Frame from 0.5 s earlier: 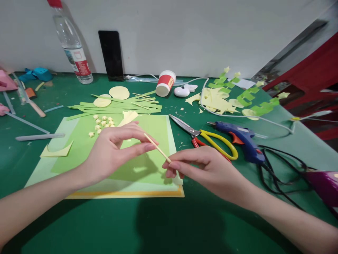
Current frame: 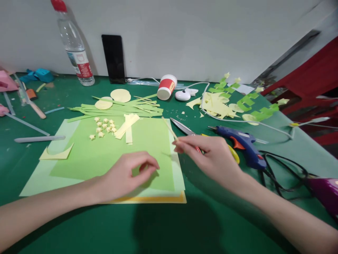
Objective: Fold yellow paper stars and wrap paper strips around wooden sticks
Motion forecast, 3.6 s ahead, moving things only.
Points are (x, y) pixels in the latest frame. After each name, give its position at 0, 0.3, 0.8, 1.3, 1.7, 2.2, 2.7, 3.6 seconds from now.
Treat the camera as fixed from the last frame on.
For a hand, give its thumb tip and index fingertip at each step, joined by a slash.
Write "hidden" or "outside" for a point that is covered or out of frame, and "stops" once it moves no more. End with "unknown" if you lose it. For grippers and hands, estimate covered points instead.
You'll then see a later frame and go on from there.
thin stick wrapped in yellow paper: (171, 132) (147, 103) (143, 99) stops
pale yellow paper strip: (127, 126) (127, 126) (127, 126) (131, 124) (136, 118) (134, 123) (146, 126) (182, 170)
left hand: (155, 168)/(159, 172) (156, 186)/(159, 189) (154, 187)/(159, 192) (152, 180)/(159, 183) (135, 125)/(136, 116) (135, 119)/(134, 122) (147, 126)/(144, 130) (167, 157)/(170, 162)
right hand: (176, 143)/(172, 150) (151, 111)/(154, 107) (134, 119)/(135, 114) (140, 113)/(140, 109) (147, 114)/(147, 110) unknown

